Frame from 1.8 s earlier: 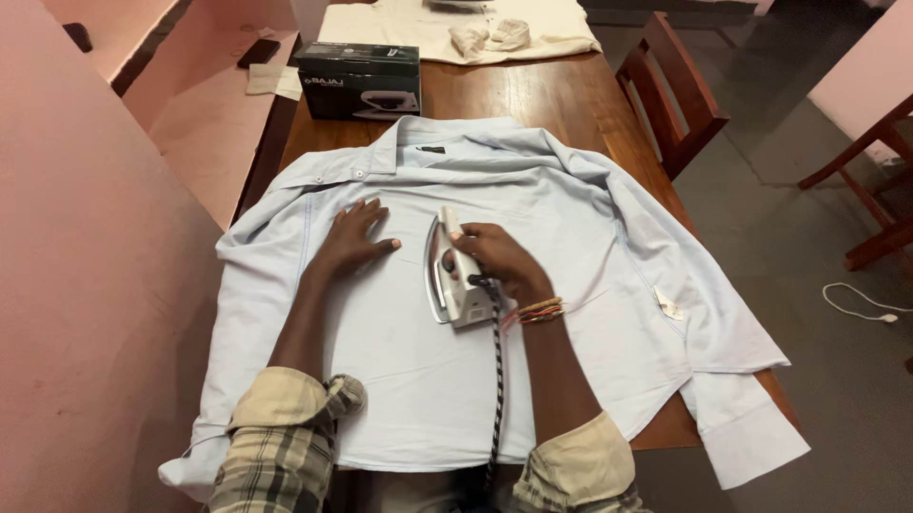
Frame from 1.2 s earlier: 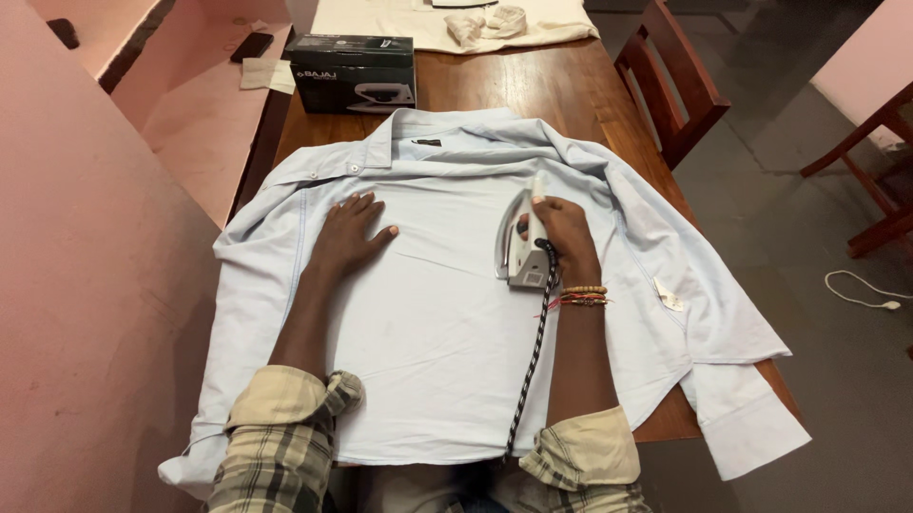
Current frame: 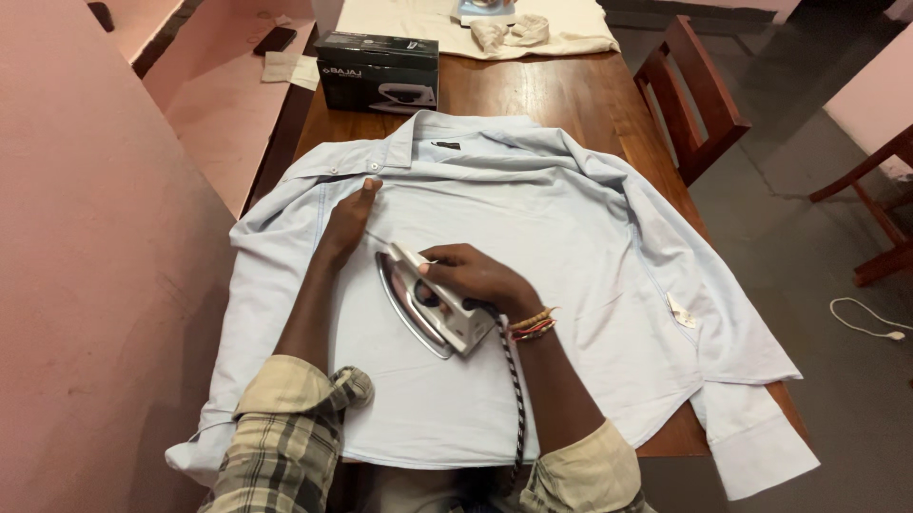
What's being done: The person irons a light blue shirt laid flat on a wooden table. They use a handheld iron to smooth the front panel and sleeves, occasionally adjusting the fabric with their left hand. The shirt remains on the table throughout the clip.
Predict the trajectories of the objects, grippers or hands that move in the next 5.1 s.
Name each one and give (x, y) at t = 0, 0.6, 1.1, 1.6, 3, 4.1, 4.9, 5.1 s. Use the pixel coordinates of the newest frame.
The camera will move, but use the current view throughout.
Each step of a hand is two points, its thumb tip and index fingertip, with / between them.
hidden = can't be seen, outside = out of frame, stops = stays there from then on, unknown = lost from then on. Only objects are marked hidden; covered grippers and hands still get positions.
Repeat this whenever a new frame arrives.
white and chrome clothes iron: (432, 301) (470, 272) (524, 250) (565, 242) (382, 322) (473, 286) (434, 254) (467, 263)
left hand: (369, 181)/(379, 185) (387, 193)/(383, 188) (395, 202)/(386, 191) (394, 203)/(378, 184) (345, 171)/(361, 173) (406, 229)/(391, 199) (379, 196)/(377, 186) (380, 195)/(376, 188)
right hand: (421, 271)/(412, 268) (465, 238)/(456, 242) (529, 211)/(519, 217) (579, 198)/(573, 207) (398, 290)/(363, 284) (498, 283)/(485, 246) (450, 263)/(452, 228) (500, 273)/(490, 237)

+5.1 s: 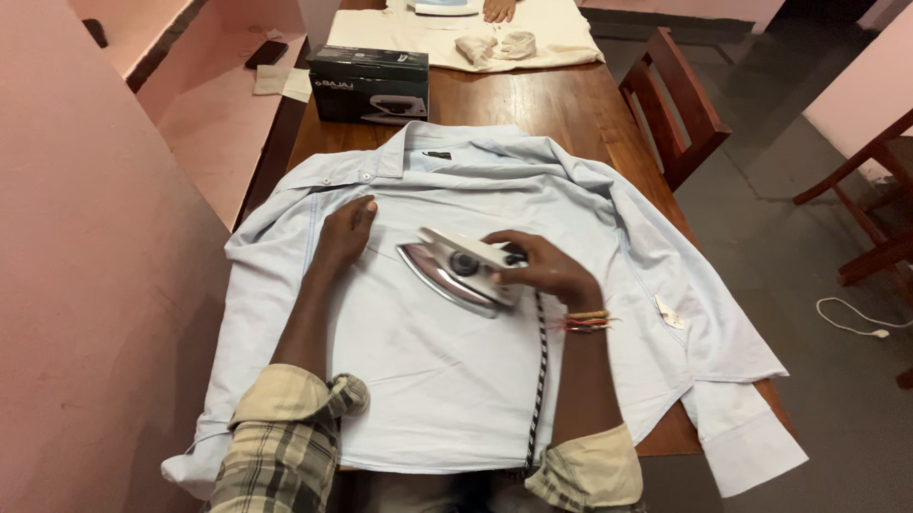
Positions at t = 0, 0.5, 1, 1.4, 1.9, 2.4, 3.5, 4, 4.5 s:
white and chrome clothes iron: (461, 271) (446, 247) (477, 234) (490, 229) (482, 231) (368, 316) (432, 240) (427, 258) (378, 283)
left hand: (374, 205)/(371, 198) (394, 233)/(379, 207) (395, 234)/(379, 206) (396, 233)/(378, 208) (391, 227)/(378, 204) (331, 177)/(355, 182) (443, 234)/(430, 203) (421, 257)/(431, 218) (378, 278)/(360, 250)
right hand: (494, 280)/(483, 245) (460, 247)/(467, 216) (486, 233)/(498, 212) (497, 244)/(505, 203) (477, 256)/(472, 226) (363, 358)/(349, 321) (438, 264)/(443, 217) (496, 236)/(515, 215) (526, 226)/(530, 214)

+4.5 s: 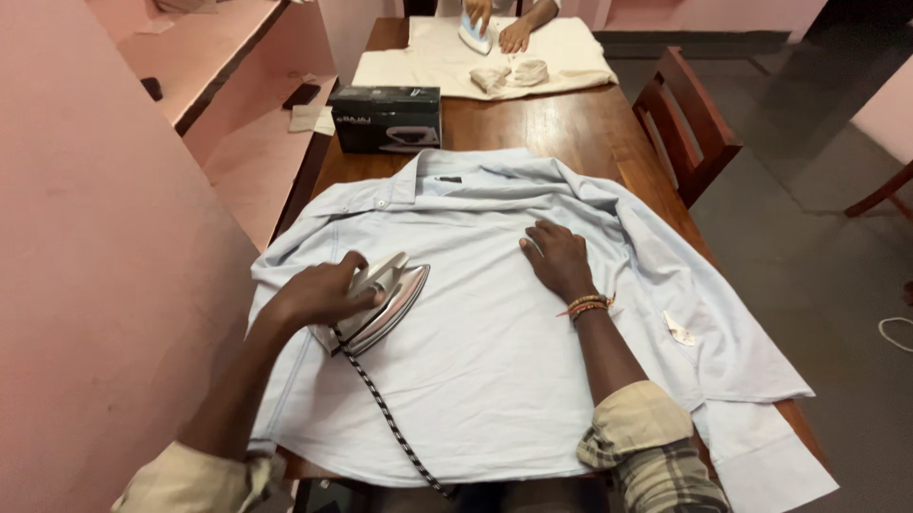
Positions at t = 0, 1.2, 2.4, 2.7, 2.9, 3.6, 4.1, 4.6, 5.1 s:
white and chrome clothes iron: (375, 304) (372, 287) (360, 391) (357, 390) (354, 388) (328, 384) (328, 390) (329, 387) (335, 378)
left hand: (374, 298)/(359, 272) (387, 237)/(368, 254) (382, 348)/(355, 365) (376, 349)/(352, 362) (373, 346)/(351, 357) (358, 348)/(344, 351) (360, 352)/(343, 357) (359, 351)/(346, 359) (366, 347)/(350, 348)
right hand: (524, 243)/(529, 231) (526, 251)/(531, 236) (579, 225)/(577, 221) (590, 233)/(584, 235) (589, 305)/(583, 279) (692, 481)/(686, 421) (672, 508)/(653, 453) outside/(561, 478) outside/(523, 502)

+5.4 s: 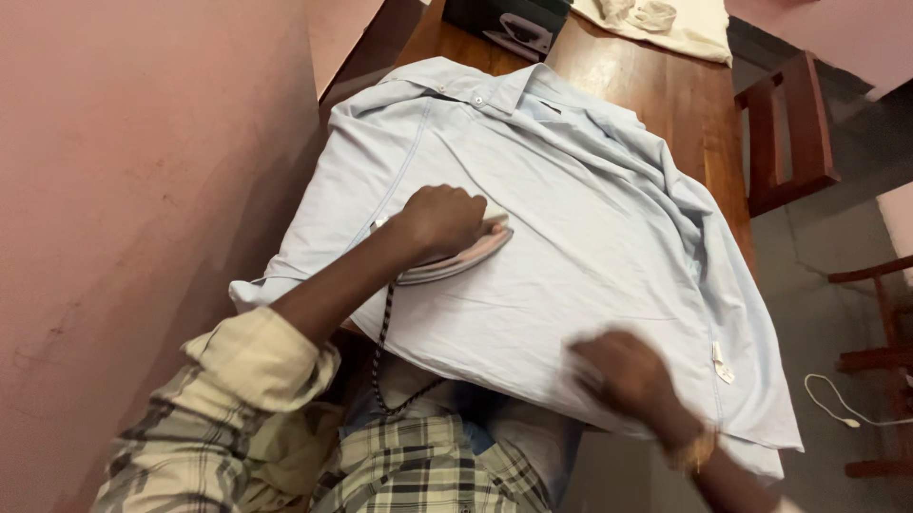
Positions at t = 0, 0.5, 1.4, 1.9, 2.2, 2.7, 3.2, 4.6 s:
white and chrome clothes iron: (448, 245) (463, 212) (462, 219) (466, 249) (472, 255) (471, 220) (473, 197) (494, 222)
left hand: (500, 228)/(468, 222) (505, 173)/(478, 173) (511, 179)/(475, 201) (517, 213)/(490, 233) (522, 217)/(491, 241) (515, 170)/(495, 200) (498, 135)/(498, 159) (437, 213)/(432, 185)
right hand: (571, 369)/(574, 353) (511, 219)/(512, 195) (534, 211)/(533, 189) (535, 210)/(537, 188) (536, 211)/(537, 188) (534, 211)/(537, 188) (543, 203)/(545, 190) (497, 236)/(518, 195)

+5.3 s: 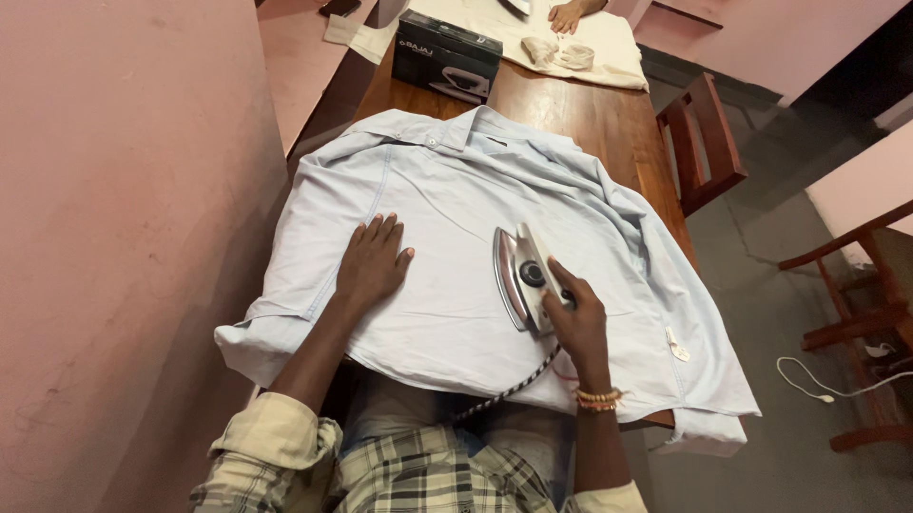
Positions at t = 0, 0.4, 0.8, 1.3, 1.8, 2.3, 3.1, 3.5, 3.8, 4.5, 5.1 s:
white and chrome clothes iron: (528, 279) (558, 250) (566, 268) (549, 288) (450, 312) (435, 283) (462, 255) (470, 246) (480, 245) (496, 241) (509, 238)
left hand: (409, 251)/(398, 224) (410, 251)/(398, 223) (411, 252)/(399, 225) (412, 252)/(400, 225) (385, 217)/(386, 207) (388, 224)/(387, 213) (388, 240)/(390, 216) stops
right hand: (544, 295)/(552, 259) (571, 258)/(585, 229) (582, 282)/(593, 250) (558, 269)/(561, 249) (458, 302)/(445, 276) (416, 253)/(438, 258) (456, 216)/(476, 227) (466, 210)/(486, 223) (477, 207)/(496, 222) (491, 203)/(513, 220) (504, 197)/(527, 216)

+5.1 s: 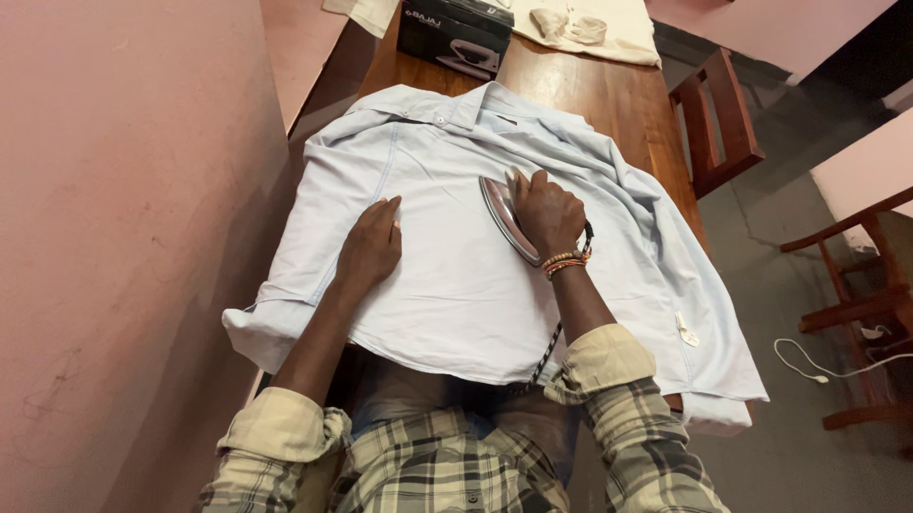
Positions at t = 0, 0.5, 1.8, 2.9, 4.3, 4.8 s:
white and chrome clothes iron: (518, 217) (537, 214) (510, 258) (466, 279) (538, 284) (544, 301)
left hand: (396, 223)/(395, 198) (396, 226)/(395, 200) (429, 182)/(429, 177) (440, 175)/(440, 157) (446, 164)/(445, 147) (445, 166)/(444, 149)
right hand: (515, 175)/(537, 195) (535, 171)/(557, 190) (508, 234)/(533, 239) (464, 258)/(490, 262) (537, 259)/(561, 271) (551, 278)/(574, 290)

